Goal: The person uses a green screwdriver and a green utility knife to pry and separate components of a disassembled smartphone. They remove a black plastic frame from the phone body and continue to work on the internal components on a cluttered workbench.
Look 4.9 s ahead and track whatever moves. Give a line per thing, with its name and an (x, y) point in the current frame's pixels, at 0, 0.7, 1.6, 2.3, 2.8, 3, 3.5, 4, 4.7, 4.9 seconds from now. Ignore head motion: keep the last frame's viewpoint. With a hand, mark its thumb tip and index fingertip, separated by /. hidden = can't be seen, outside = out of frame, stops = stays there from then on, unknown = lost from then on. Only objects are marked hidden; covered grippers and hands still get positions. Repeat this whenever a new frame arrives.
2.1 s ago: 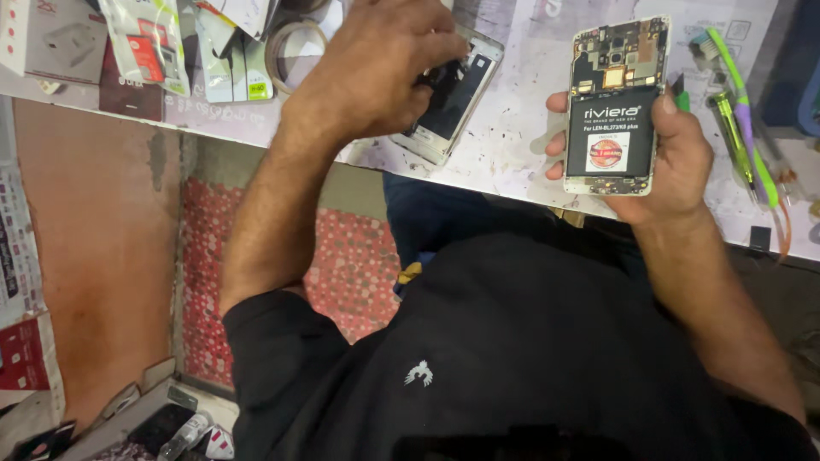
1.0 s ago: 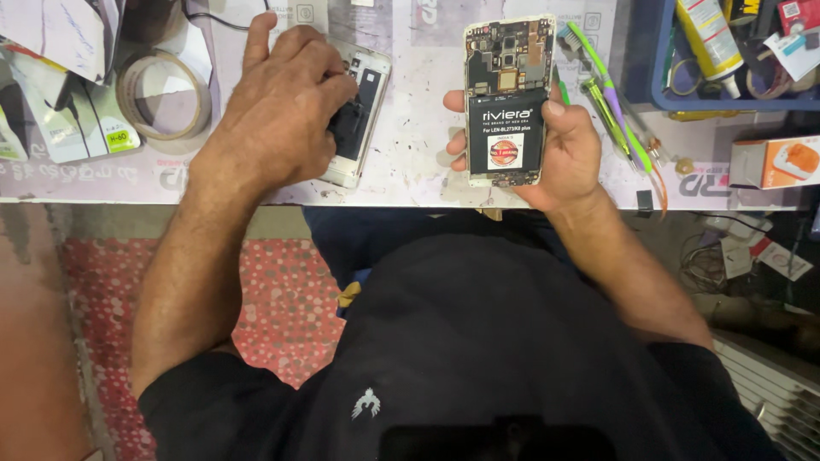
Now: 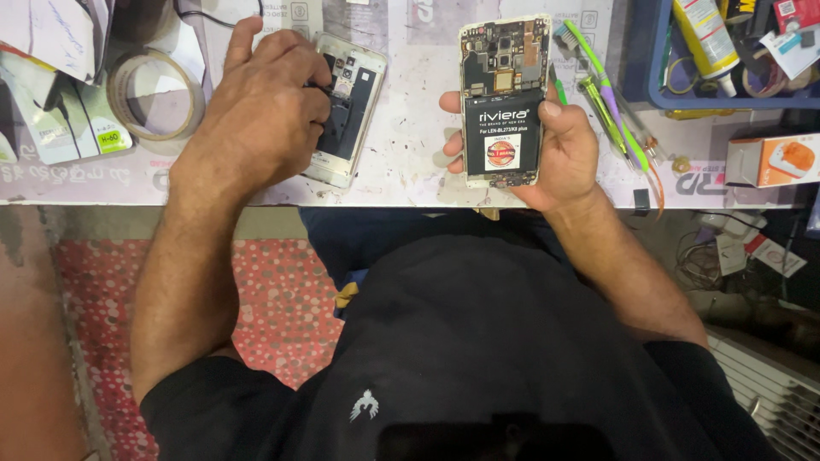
silver phone back cover: (341, 111) (325, 88) (306, 87) stops
black plastic phone frame: (332, 123) hidden (283, 86) stops
left hand: (317, 120)/(315, 124) (346, 140)/(343, 89) (483, 106)/(500, 74) (486, 115)/(509, 77) (484, 121)/(503, 87) (484, 122)/(505, 87) (484, 124)/(503, 92) (475, 123)/(509, 85) stops
right hand: (548, 102)/(485, 66) (549, 104)/(483, 72) (527, 109)/(512, 69) (521, 99)/(522, 53) (533, 102)/(524, 67) (533, 100)/(524, 64) (549, 86)/(528, 67) (553, 86)/(534, 66) (558, 86)/(542, 72) (563, 85)/(547, 75)

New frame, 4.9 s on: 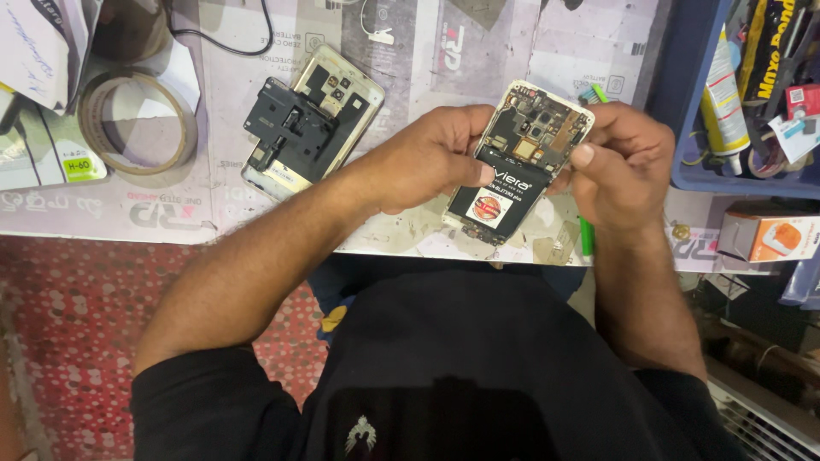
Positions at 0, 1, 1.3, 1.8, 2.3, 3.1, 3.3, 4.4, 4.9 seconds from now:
right hand: (583, 149)/(567, 134) (591, 137)/(579, 127) (593, 138)/(583, 126) (598, 139)/(590, 122) (596, 137)/(589, 122) (574, 149)/(585, 127) (569, 150)/(579, 126) (555, 152)/(572, 124) (555, 155)/(568, 121)

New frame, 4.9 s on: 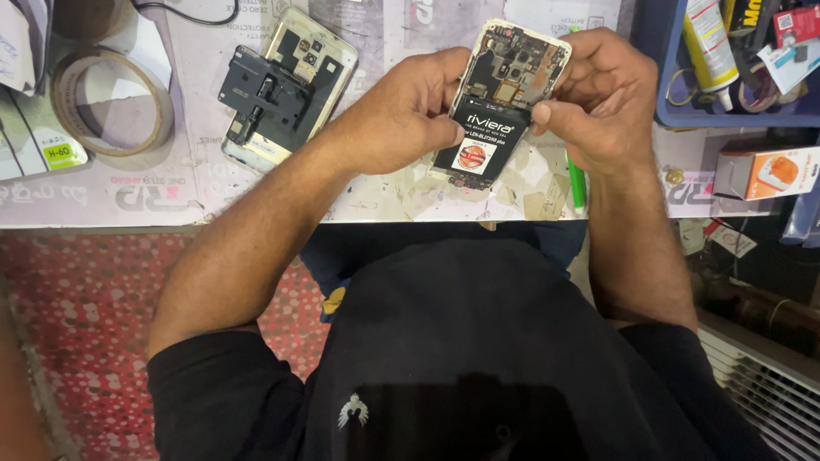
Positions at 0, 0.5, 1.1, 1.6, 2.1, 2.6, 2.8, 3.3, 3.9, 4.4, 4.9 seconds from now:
green utility knife: (577, 177) (577, 177) (593, 162) (637, 162) (640, 163) (635, 164) (636, 165) (642, 137) (634, 167) (622, 189) (632, 189)
left hand: (458, 136)/(504, 90) (471, 107)/(485, 94) (475, 108)/(497, 86) (481, 115)/(503, 84) (481, 118)/(501, 90) (488, 115)/(496, 96) (486, 116)/(494, 97) (487, 117)/(496, 98) (484, 132)/(499, 103) (481, 139)/(496, 110) (481, 137)/(493, 109)
right hand: (539, 105)/(551, 69) (631, 94)/(651, 72) (595, 165)/(579, 137) (605, 144)/(615, 123) (601, 152)/(604, 135) (598, 150)/(597, 132) (598, 150)/(599, 131) (607, 133)/(606, 110) (598, 161)/(597, 150) (590, 180)/(588, 170) (603, 181)/(597, 169)

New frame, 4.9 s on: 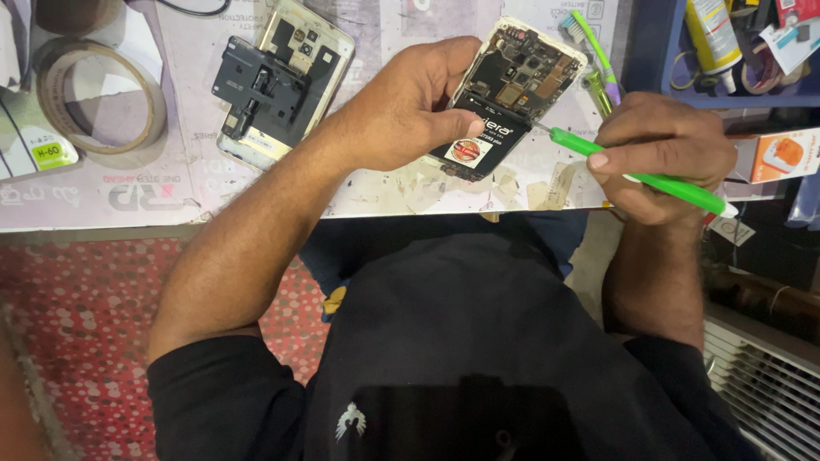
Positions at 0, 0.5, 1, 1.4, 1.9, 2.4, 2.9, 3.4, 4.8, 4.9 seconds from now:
opened smartphone with Riviera battery: (504, 101) (501, 99) (498, 99) (500, 101) (498, 105) (499, 106) (477, 105) (475, 109) (496, 108) (497, 107)
green utility knife: (639, 170) (648, 172) (634, 142) (667, 141) (630, 138) (605, 134) (580, 118) (571, 99) (593, 140) (591, 147)
left hand: (481, 126)/(493, 96) (476, 129)/(500, 93) (468, 126)/(503, 86) (468, 128)/(507, 85) (469, 127)/(504, 90) (473, 108)/(493, 96) (461, 101)/(495, 74) (459, 105)/(489, 84) (476, 105)/(503, 94) (473, 97)/(504, 86)
right hand: (605, 167)/(600, 155) (610, 165)/(605, 155) (599, 135)/(604, 106) (629, 133)/(642, 111) (590, 131)/(600, 109) (563, 130)/(571, 109) (542, 123)/(545, 99) (541, 106)/(543, 79) (555, 139)/(557, 125) (553, 149)/(557, 136)

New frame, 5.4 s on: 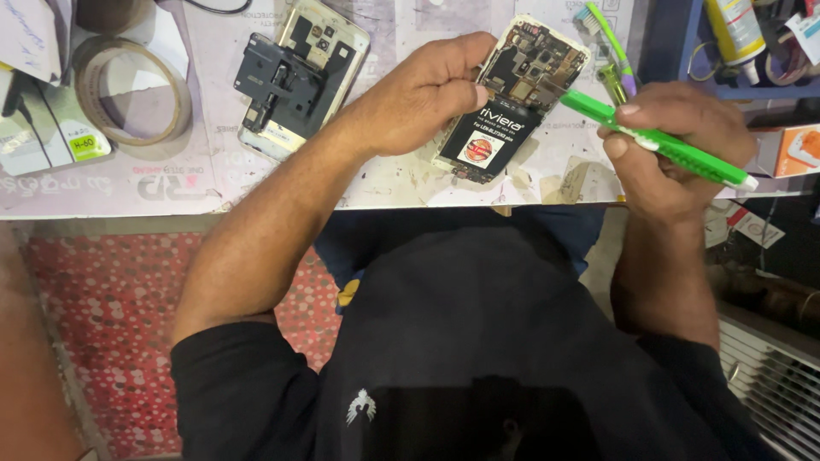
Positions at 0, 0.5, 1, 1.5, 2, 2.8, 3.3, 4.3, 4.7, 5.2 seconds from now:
green utility knife: (655, 140) (640, 140) (647, 148) (645, 158) (634, 154) (644, 113) (641, 95) (654, 98) (671, 166) (588, 193)
right hand: (613, 133)/(622, 115) (606, 133)/(620, 108) (614, 142)/(630, 116) (614, 151)/(627, 129) (599, 145)/(620, 123) (617, 122)/(628, 99) (625, 105)/(628, 85) (633, 108)/(634, 88) (630, 163)/(646, 141) (573, 173)/(574, 176)

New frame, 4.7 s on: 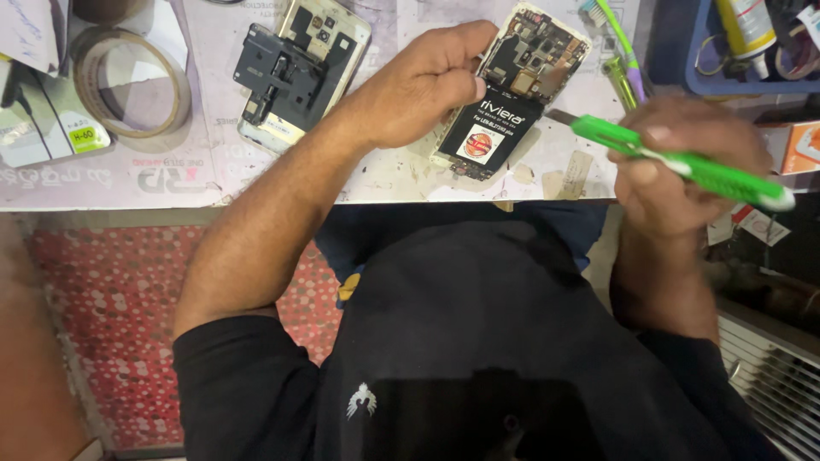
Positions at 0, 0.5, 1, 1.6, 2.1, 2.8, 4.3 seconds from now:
green utility knife: (676, 161) (591, 188) (566, 189) (566, 186) (566, 185) (561, 181) (541, 172)
left hand: (480, 91)/(511, 79) (484, 90)/(508, 73) (483, 81)/(506, 70) (483, 82)/(508, 71) (489, 78)/(504, 72) (492, 81)/(501, 75) (489, 71)/(508, 62)
right hand: (635, 158)/(652, 135) (577, 168)/(577, 171) (548, 167)/(549, 179) (545, 168)/(557, 168) (544, 167)/(553, 165) (548, 157)/(543, 162) (525, 167)/(519, 159)

